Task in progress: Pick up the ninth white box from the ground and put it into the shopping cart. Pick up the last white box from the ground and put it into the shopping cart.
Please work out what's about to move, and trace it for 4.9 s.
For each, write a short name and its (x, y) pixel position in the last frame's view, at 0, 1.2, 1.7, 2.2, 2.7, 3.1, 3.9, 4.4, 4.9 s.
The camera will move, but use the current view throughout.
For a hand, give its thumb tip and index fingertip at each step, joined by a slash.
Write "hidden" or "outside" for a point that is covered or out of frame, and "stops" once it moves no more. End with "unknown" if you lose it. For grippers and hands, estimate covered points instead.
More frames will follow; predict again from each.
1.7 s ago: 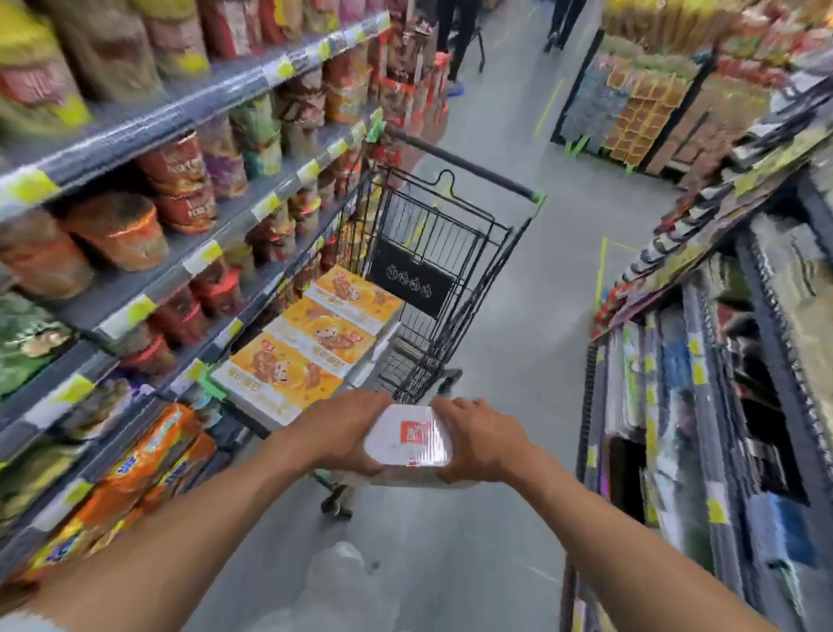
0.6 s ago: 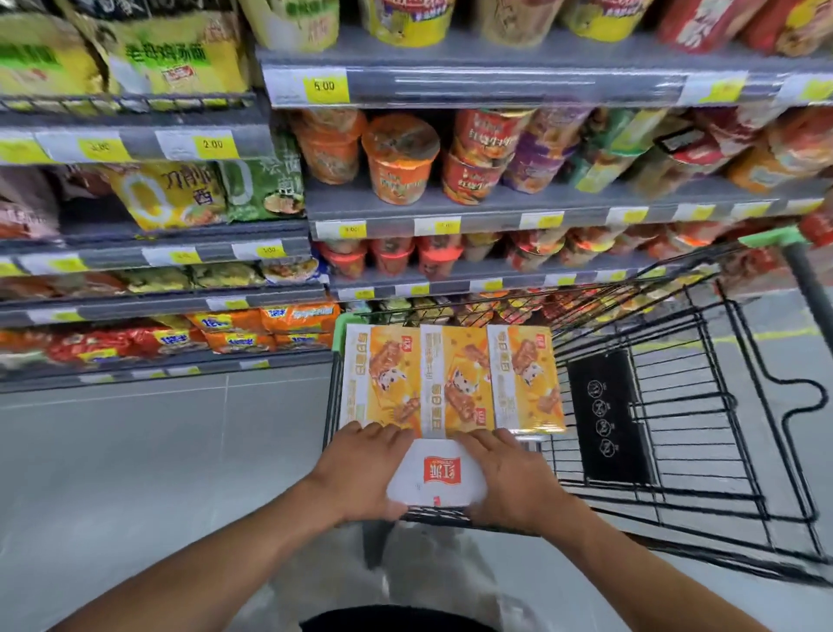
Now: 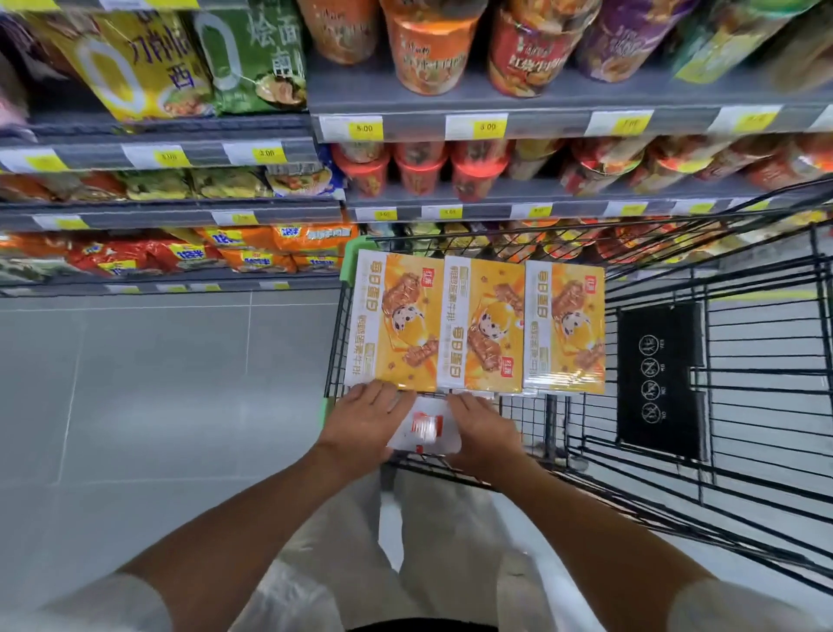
white box with red logo: (423, 427) (400, 426) (334, 488) hidden hidden hidden hidden hidden hidden
left hand: (386, 457)/(399, 402) (378, 413)/(370, 394) (91, 450)/(83, 407) outside outside outside outside outside outside
right hand: (438, 453)/(448, 400) (410, 439)/(413, 393) (167, 432)/(169, 365) outside outside outside outside outside outside

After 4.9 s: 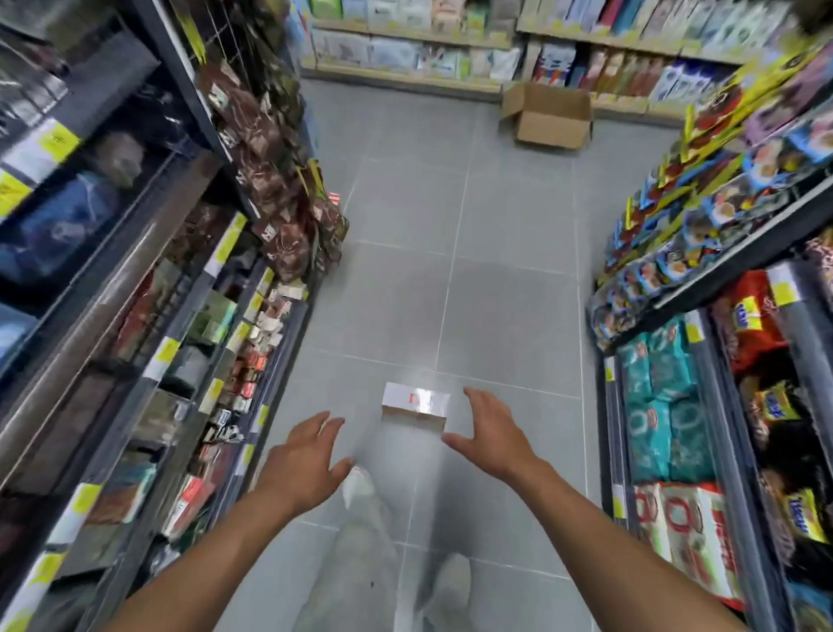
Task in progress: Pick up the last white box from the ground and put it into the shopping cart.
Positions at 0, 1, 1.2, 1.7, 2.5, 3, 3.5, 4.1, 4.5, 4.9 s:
white box with red logo: (415, 404) (415, 404) (418, 403) (416, 395) (452, 335) (519, 288) (594, 322) outside outside hidden
left hand: (353, 456)/(339, 415) (409, 412)/(410, 375) (410, 413)/(411, 382) (408, 399)/(409, 375) (438, 343)/(445, 300) (500, 293)/(528, 244) (568, 312)/(632, 286) outside unknown
right hand: (445, 433)/(467, 386) (421, 416)/(430, 381) (416, 414)/(425, 383) (415, 400)/(423, 376) (455, 355)/(464, 315) (519, 309)/(545, 271) (567, 330)/(634, 319) outside unknown

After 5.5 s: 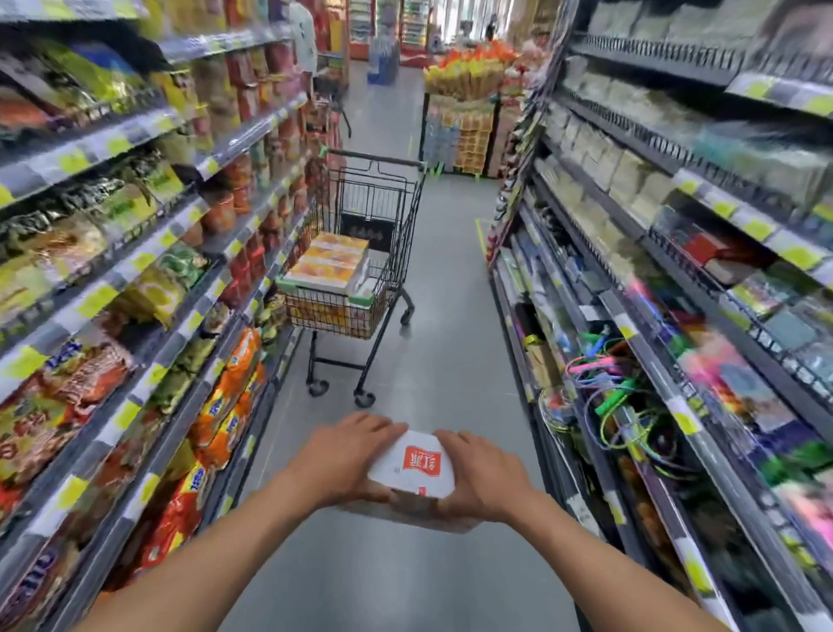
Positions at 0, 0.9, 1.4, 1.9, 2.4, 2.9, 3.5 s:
white box with red logo: (416, 472) (445, 260) (422, 206) (382, 189) (385, 219) (382, 256) (379, 262)
left hand: (404, 491)/(407, 418) (440, 262)/(437, 239) (421, 207)/(414, 191) (386, 189)/(369, 179) (388, 224)/(370, 217) (383, 258)/(365, 257) (378, 268)/(365, 264)
right hand: (416, 502)/(434, 436) (451, 272)/(453, 253) (426, 214)/(427, 201) (393, 196)/(379, 180) (396, 218)/(376, 215) (390, 255)/(375, 255) (390, 261)/(369, 262)

